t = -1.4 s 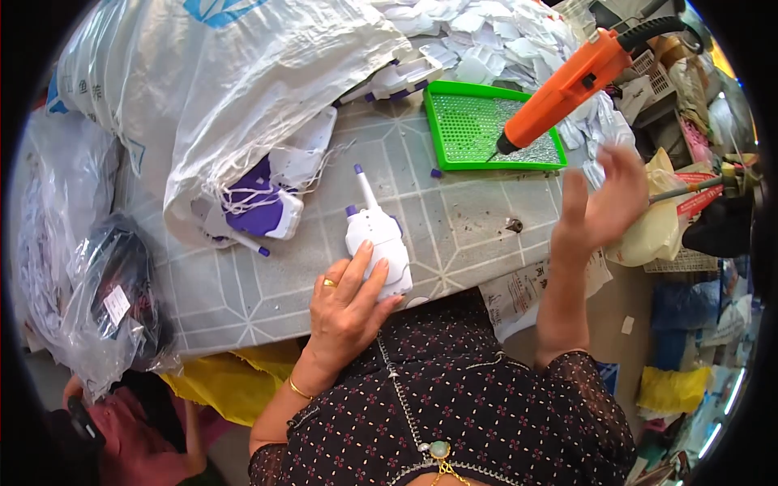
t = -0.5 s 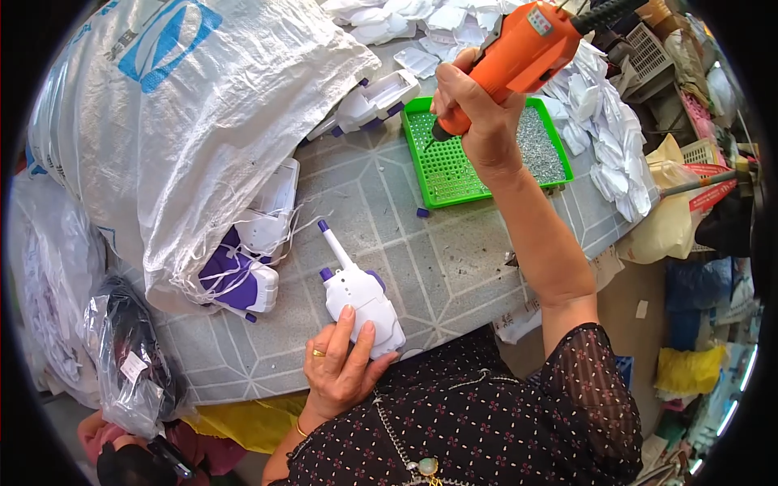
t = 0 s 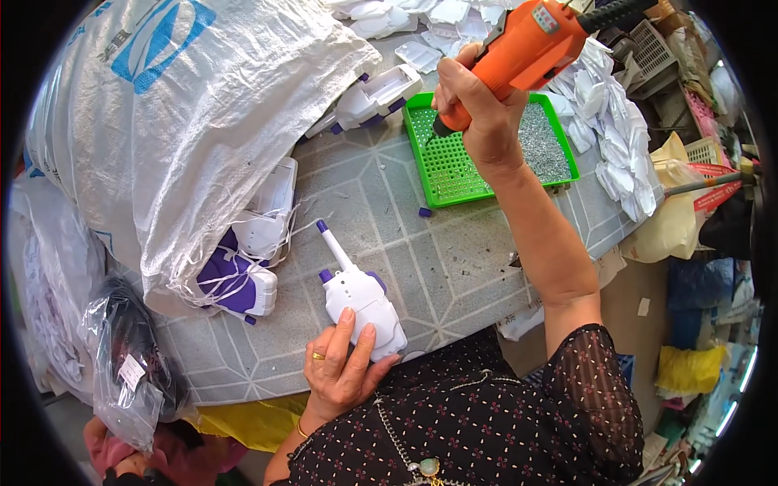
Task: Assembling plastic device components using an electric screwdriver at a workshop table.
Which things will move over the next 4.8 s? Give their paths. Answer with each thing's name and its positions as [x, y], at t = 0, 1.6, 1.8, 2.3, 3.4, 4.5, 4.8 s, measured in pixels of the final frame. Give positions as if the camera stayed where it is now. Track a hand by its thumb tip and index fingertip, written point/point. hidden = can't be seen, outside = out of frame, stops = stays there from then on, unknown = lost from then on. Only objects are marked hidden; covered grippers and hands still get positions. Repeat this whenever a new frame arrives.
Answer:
orange electric screwdriver: [513, 61] [405, 442] [388, 456] [574, 268] [600, 69] stops
white and purple toy walkie-talkie: [363, 311] [366, 305] [364, 304] [371, 285] hidden hidden hidden
white and purple toy walkie-talkie: [269, 209] [269, 209] [269, 209] [269, 209] [389, 284] [381, 330] [393, 347]
left hand: [392, 357]/[372, 329] [386, 351]/[373, 321] [386, 351]/[373, 319] [402, 307]/[353, 259] [322, 322]/[299, 277] [337, 299]/[405, 283] [354, 352]/[402, 283]
right hand: [442, 67]/[451, 76] [390, 433]/[424, 378] [375, 437]/[411, 390] [516, 267]/[528, 204] [411, 312]/[415, 290] [604, 141]/[608, 139] [584, 219]/[585, 214]

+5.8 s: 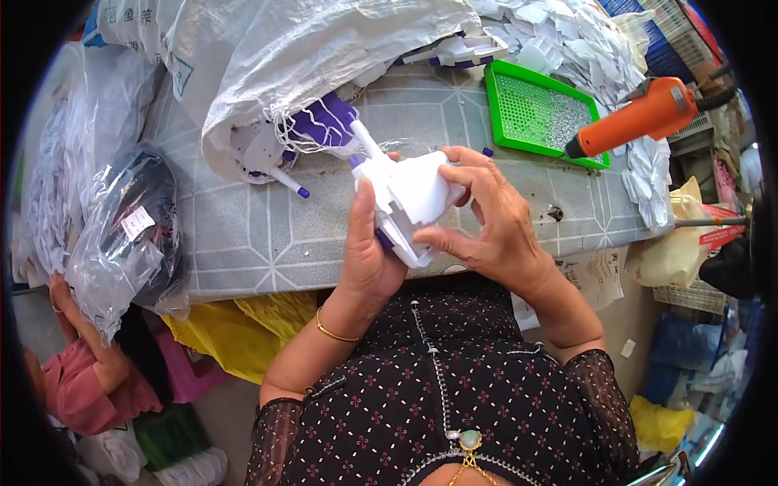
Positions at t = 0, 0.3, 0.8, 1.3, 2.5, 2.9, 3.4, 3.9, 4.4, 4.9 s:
orange electric screwdriver: [635, 118] [635, 118] [635, 118] [635, 118] [635, 118] [618, 36] [592, 31] [585, 30] [607, 71] [526, 179]
white and purple toy walkie-talkie: [395, 209] [395, 208] [401, 216] [407, 219] [422, 213] [427, 212] [422, 213] [420, 213] [424, 210] [426, 210]
white plastic battery cover: [422, 187] [405, 195] [405, 237] [415, 240] [425, 229] [430, 228] [427, 228] [425, 228] [428, 225] [432, 222]
left hand: [356, 175]/[396, 150] [347, 174]/[395, 151] [358, 175]/[413, 159] [365, 179]/[417, 163] [436, 265]/[421, 191] [434, 267]/[421, 189] [428, 269]/[418, 190] [427, 270]/[418, 191] [430, 268]/[418, 191] [436, 264]/[423, 186]
right hand: [423, 231]/[446, 169] [441, 216]/[434, 191] [428, 281]/[415, 241] [431, 284]/[430, 237] [479, 230]/[480, 184] [577, 43]/[583, 26] [531, 34]/[537, 35] [530, 33]/[536, 37] [586, 67]/[582, 65] [518, 218]/[526, 184]

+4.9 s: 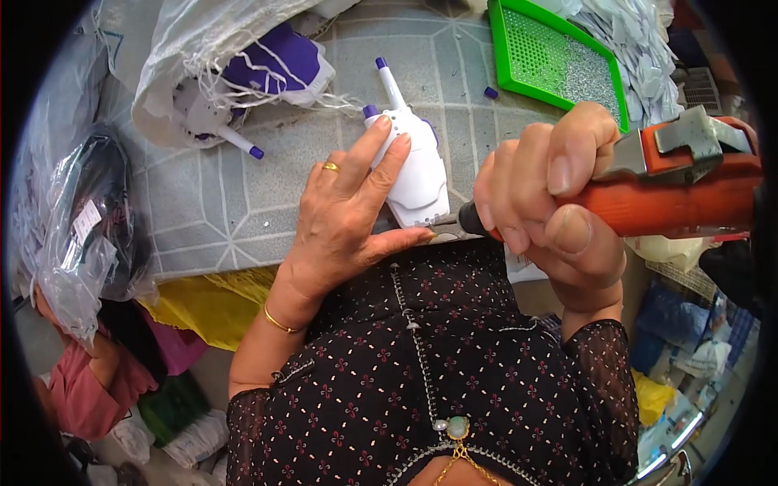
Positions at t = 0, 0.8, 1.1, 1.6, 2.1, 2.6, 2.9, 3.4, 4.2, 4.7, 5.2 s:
orange electric screwdriver: [620, 194] [569, 233] [570, 225] [581, 288] [611, 316] [669, 207] [649, 86] [634, 18] [648, 24] stops
white and purple toy walkie-talkie: [408, 168] [405, 167] [406, 164] [412, 172] [416, 155] [448, 132] [443, 115] [222, 334] hidden hidden hidden
white and purple toy walkie-talkie: hidden hidden hidden hidden hidden hidden hidden hidden outside [411, 161] [401, 160]
left hand: [421, 232]/[406, 137] [420, 233]/[406, 139] [419, 231]/[405, 138] [421, 236]/[411, 144] [419, 222]/[410, 136] [495, 177]/[457, 106] [460, 162]/[461, 104] [211, 343]/[204, 302] [266, 329]/[267, 286] [369, 114]/[434, 100] [383, 103]/[455, 118]
right hand: [557, 227]/[562, 158] [578, 245]/[569, 174] [576, 241]/[569, 176] [546, 277]/[566, 209] [512, 205]/[541, 183] [618, 125]/[615, 113] [604, 67]/[609, 47] [580, 84]/[603, 42] [453, 5]/outside [575, 181]/[584, 162] [610, 81]/[610, 76]

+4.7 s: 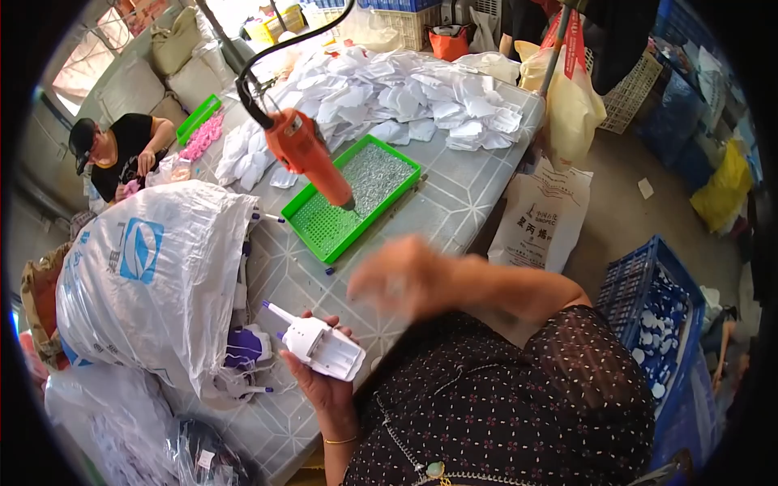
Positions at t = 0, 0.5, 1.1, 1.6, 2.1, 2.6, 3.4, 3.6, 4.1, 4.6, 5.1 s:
white and purple toy walkie-talkie: [323, 347] [323, 351] [328, 354] [315, 365] [316, 370] [314, 368] [322, 377] [304, 374] [280, 360] [282, 359] [291, 366]
white plastic battery cover: hidden hidden [356, 304] [329, 317] [306, 328] [323, 338] [327, 323] [324, 332] [349, 347] [333, 346] [323, 334]
left hand: [277, 353]/[304, 315] [282, 342]/[316, 316] [289, 359]/[317, 326] [278, 369]/[298, 339] [279, 372]/[299, 341] [279, 363]/[297, 330] [331, 380]/[293, 347] [309, 372]/[282, 340] [300, 345]/[272, 322] [250, 364]/[255, 332] [241, 372]/[269, 330]
right hand: [372, 285]/[358, 277] [401, 134]/[399, 130] [357, 301]/[345, 285] [319, 327]/[310, 311] [303, 338]/[295, 318] [309, 336]/[316, 319] [328, 328]/[320, 304] [336, 336]/[321, 317] [357, 367]/[346, 346] [346, 376]/[322, 341] [344, 355]/[315, 316]

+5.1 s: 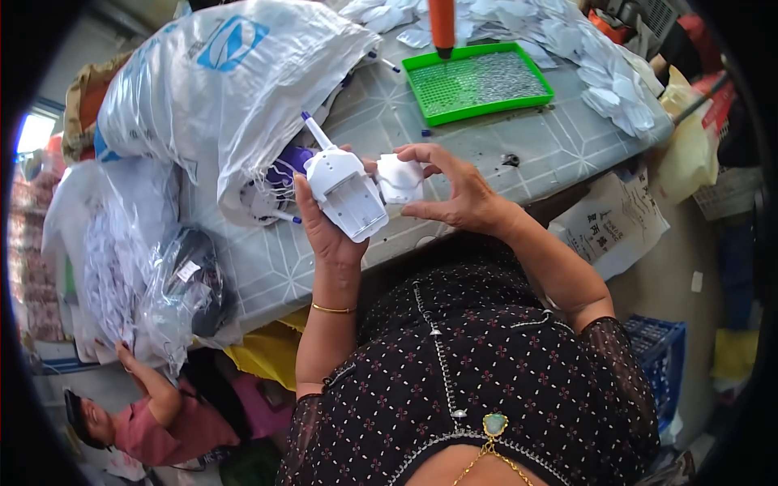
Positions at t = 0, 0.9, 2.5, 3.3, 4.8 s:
white and purple toy walkie-talkie: [346, 194] [359, 202] [371, 197] [390, 192] [393, 193]
white plastic battery cover: [400, 179] [361, 214] [376, 209] [397, 202] [396, 203]
left hand: [289, 176]/[346, 147] [312, 182]/[358, 163] [336, 175]/[382, 172] [402, 231]/[380, 188] [408, 226]/[381, 187]
right hand: [409, 211]/[403, 156] [390, 237]/[362, 204] [392, 232]/[359, 179] [412, 225]/[374, 177] unknown

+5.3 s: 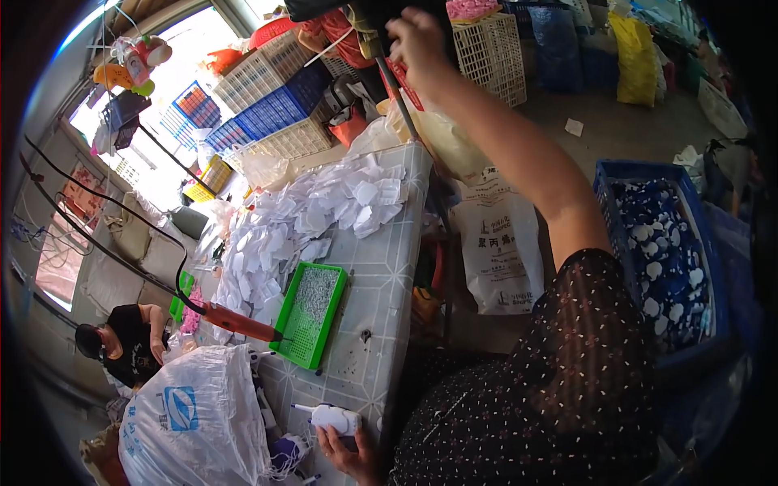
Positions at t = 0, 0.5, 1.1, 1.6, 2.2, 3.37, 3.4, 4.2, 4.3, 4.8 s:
orange electric screwdriver: [239, 323] [239, 323] [220, 351] [239, 327] [204, 315] [219, 344] [219, 346] [221, 347] [221, 347] [253, 348]
right hand: [413, 6]/outside [293, 163]/[295, 146] [252, 326]/[244, 313] [278, 351]/[269, 343] [241, 340]/[246, 330] [236, 333]/[242, 327] [237, 334]/[242, 327] [233, 330]/[240, 325] [232, 329]/[239, 323] [244, 344]/[246, 346]

